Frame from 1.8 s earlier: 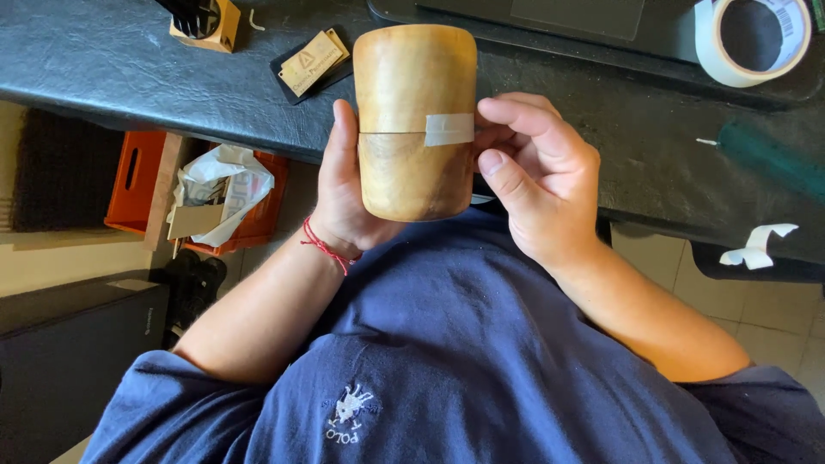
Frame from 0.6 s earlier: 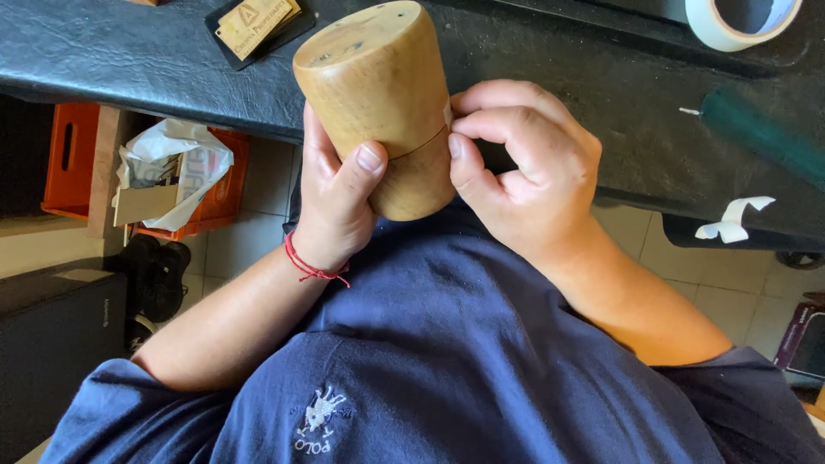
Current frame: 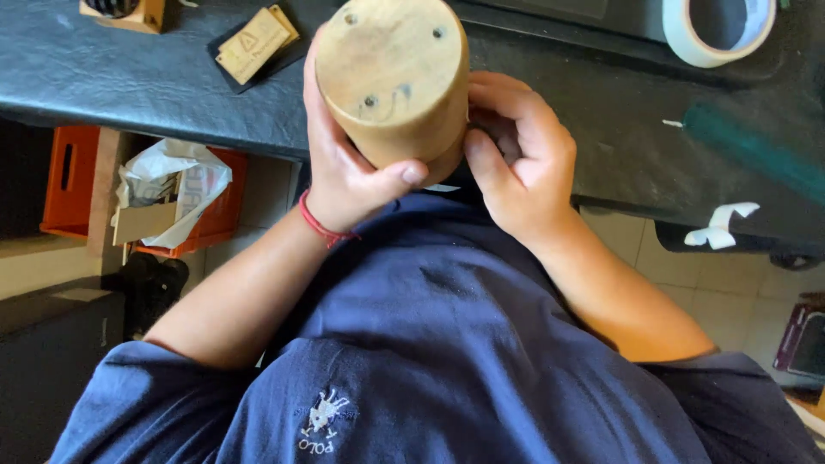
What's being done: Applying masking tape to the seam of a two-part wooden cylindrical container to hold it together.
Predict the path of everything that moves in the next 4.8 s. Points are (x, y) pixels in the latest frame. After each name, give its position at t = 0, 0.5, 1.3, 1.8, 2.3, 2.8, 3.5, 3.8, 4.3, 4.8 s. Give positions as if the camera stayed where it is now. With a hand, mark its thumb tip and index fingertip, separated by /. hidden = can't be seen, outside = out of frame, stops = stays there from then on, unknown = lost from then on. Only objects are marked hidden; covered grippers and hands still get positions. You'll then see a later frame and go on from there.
two-part wooden cylindrical container: (393, 88) (430, 92) (437, 107) (427, 115) (413, 124) (408, 128) (429, 136) (456, 142) (478, 143) (502, 101)
short piece of masking tape: (468, 112) (495, 95) (514, 107) (520, 92) (512, 101) (498, 125) (496, 141) hidden hidden hidden
left hand: (416, 175)/(322, 35) (411, 116)/(416, 60) (426, 144)/(409, 73) (400, 151)/(418, 82) (360, 151)/(432, 100) (346, 130)/(448, 113) (396, 149)/(440, 92) (454, 214)/(431, 57) (472, 240)/(421, 78) (470, 202)/(454, 25)
right hand: (472, 134)/(470, 95) (499, 130)/(501, 103) (540, 106)/(525, 109) (555, 91)/(546, 90) (547, 98)/(530, 93) (518, 124)/(504, 85) (492, 135)/(495, 124) (507, 144)/(502, 126) (512, 168)/(522, 183) (530, 132)/(551, 67)

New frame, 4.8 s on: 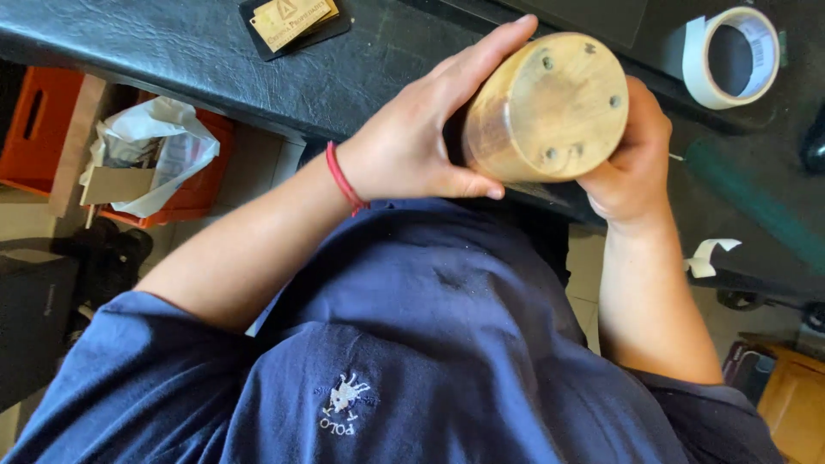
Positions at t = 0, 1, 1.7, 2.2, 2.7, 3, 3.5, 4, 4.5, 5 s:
two-part wooden cylindrical container: (544, 111) (508, 81) (550, 97) (596, 117) (582, 112) (569, 112) (567, 113) (581, 116) (579, 114) (570, 113)
left hand: (505, 203)/(518, 30) (507, 161)/(507, 61) (525, 179)/(531, 5) (562, 197)/(630, 69) (551, 163)/(630, 84) (541, 164)/(619, 80) (537, 163)/(611, 86) (548, 164)/(634, 85) (544, 162)/(644, 74) (535, 167)/(640, 73)
right hand: (562, 145)/(587, 88) (553, 112)/(565, 82) (561, 112)/(571, 95) (574, 106)/(579, 100) (573, 101)/(565, 92) (576, 97)/(570, 105) (602, 102)/(579, 106) (568, 115)/(568, 99) (575, 115)/(581, 99) (584, 99)/(574, 111)

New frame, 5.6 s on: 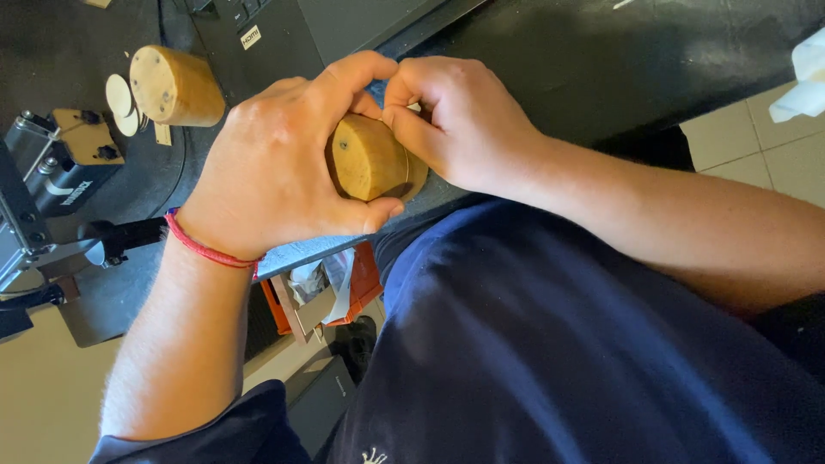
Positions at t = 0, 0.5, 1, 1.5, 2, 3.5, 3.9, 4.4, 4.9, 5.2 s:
two-part wooden cylindrical container: (367, 159) (369, 162) (368, 157) (375, 156) (342, 152) (397, 112) (379, 127) stops
short piece of masking tape: (412, 107) (404, 93) (403, 133) (422, 126) (515, 137) (500, 172) (511, 235) (467, 277) (469, 250) (502, 236)
left hand: (394, 211)/(388, 77) (395, 210)/(396, 82) (404, 199)/(379, 50) (415, 197)/(388, 46) (336, 237)/(266, 87) (458, 164)/(347, 130) (385, 230)/(310, 188) (448, 280)/(451, 277) (422, 254)/(452, 245) (480, 237)/(486, 239)
right hand: (398, 112)/(403, 126) (409, 74)/(413, 90) (415, 126)/(392, 45) (438, 115)/(409, 33) (515, 150)/(517, 117) (494, 196)/(504, 120) (518, 259)/(499, 146) (487, 285)/(454, 144) (481, 264)/(486, 203) (513, 245)/(509, 200)

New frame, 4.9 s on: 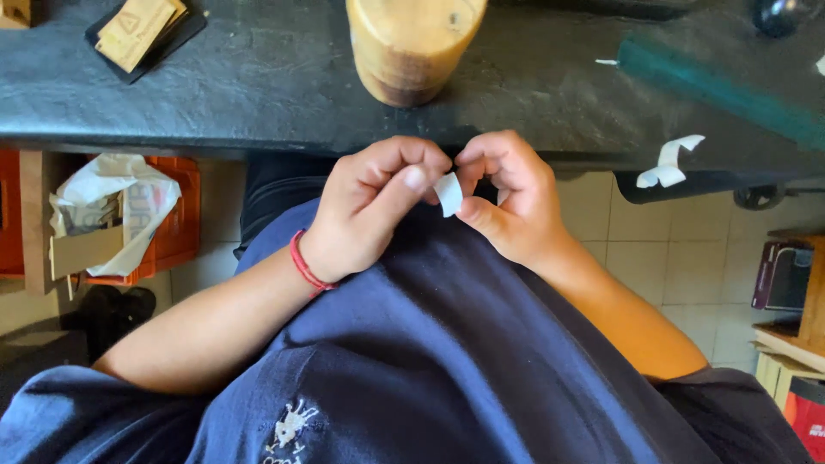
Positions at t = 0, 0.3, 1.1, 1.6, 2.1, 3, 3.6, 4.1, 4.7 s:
short piece of masking tape: (449, 193) (470, 196) (761, 188) (728, 172) stops
long strip of masking tape: (669, 161) (669, 161) (669, 161) (682, 165) (657, 207) (496, 187) (441, 172) (439, 210) (483, 151)
left hand: (426, 170)/(443, 179) (463, 185)/(465, 190) (651, 188)/(641, 173) (669, 160)/(687, 130) (662, 193)/(651, 185) (423, 211)/(400, 113) (392, 151)/(413, 152) (432, 209)/(446, 183) (389, 150)/(400, 109)
right hand: (461, 208)/(467, 161) (479, 207)/(481, 169) (778, 189)/(752, 199) (740, 158)/(736, 187) (667, 203)/(675, 158) (481, 176)/(489, 96) (468, 203)/(451, 153) (492, 188)/(502, 92) (483, 141)/(479, 159)

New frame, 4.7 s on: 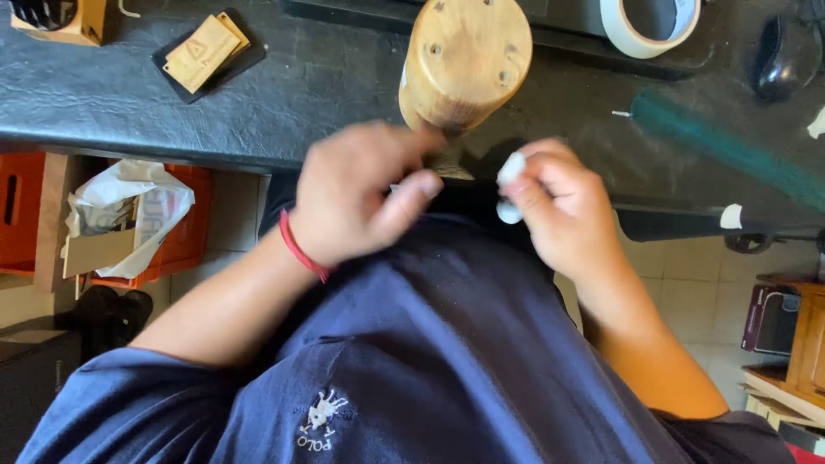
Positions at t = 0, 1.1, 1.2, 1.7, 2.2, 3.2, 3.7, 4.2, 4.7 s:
two-part wooden cylindrical container: (464, 62) (440, 230) (445, 234) (460, 239) (444, 237) (433, 227) stops
long strip of masking tape: (511, 184) (540, 250) (541, 251) (500, 272) (483, 275) (479, 266) (473, 255) (491, 251) (465, 252)
left hand: (433, 179)/(442, 143) (426, 292)/(398, 125) (385, 231)/(420, 121) (443, 242)/(467, 153) (433, 281)/(420, 134) (444, 279)/(388, 133) (448, 272)/(389, 132) (444, 276)/(396, 127) (427, 251)/(408, 132)
right hand: (512, 176)/(505, 191) (532, 250)/(517, 260) (534, 251)/(522, 262) (497, 269)/(545, 304) (483, 268)/(525, 303) (463, 257)/(514, 300) (458, 249)/(510, 288) (448, 269)/(515, 269) (498, 245)/(521, 266)

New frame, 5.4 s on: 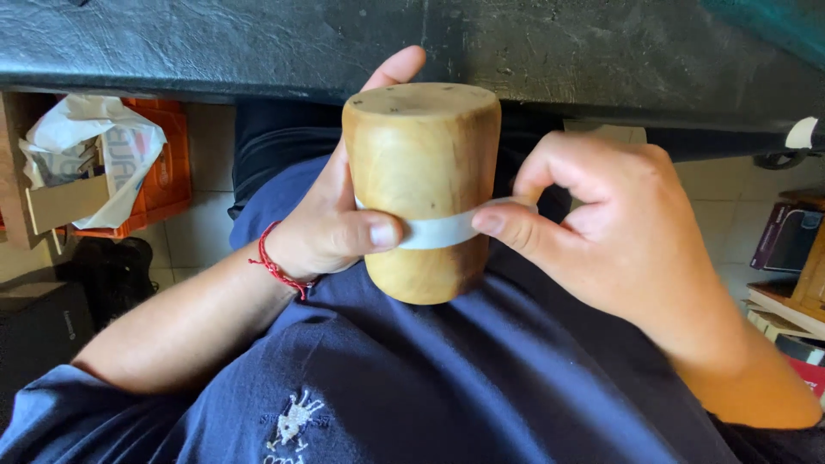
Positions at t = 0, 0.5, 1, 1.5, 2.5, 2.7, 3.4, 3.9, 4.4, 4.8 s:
two-part wooden cylindrical container: (423, 191) (412, 184) (418, 178) (412, 183) (415, 169) (410, 168) (402, 168) (397, 172) (400, 180) (397, 100)
long strip of masking tape: (445, 229) (425, 227) (443, 227) (442, 229) (448, 211) (445, 215) (434, 221) (513, 264) (451, 21) outside
left hand: (393, 233)/(414, 55) (349, 212)/(442, 67) (395, 239)/(411, 44) (386, 238)/(420, 70) (422, 223)/(336, 7) (439, 218)/(338, 5) (434, 226)/(347, 42) (422, 225)/(353, 60) (417, 255)/(359, 61) (381, 225)/(396, 30)
right hand: (475, 214)/(528, 216) (481, 217)/(500, 224) (494, 204)/(518, 215) (494, 210)/(513, 218) (460, 202)/(495, 215) (453, 211)/(481, 214) (444, 218)/(448, 222) (517, 293)/(520, 288) (457, 221)/(492, 15) (483, 222)/outside

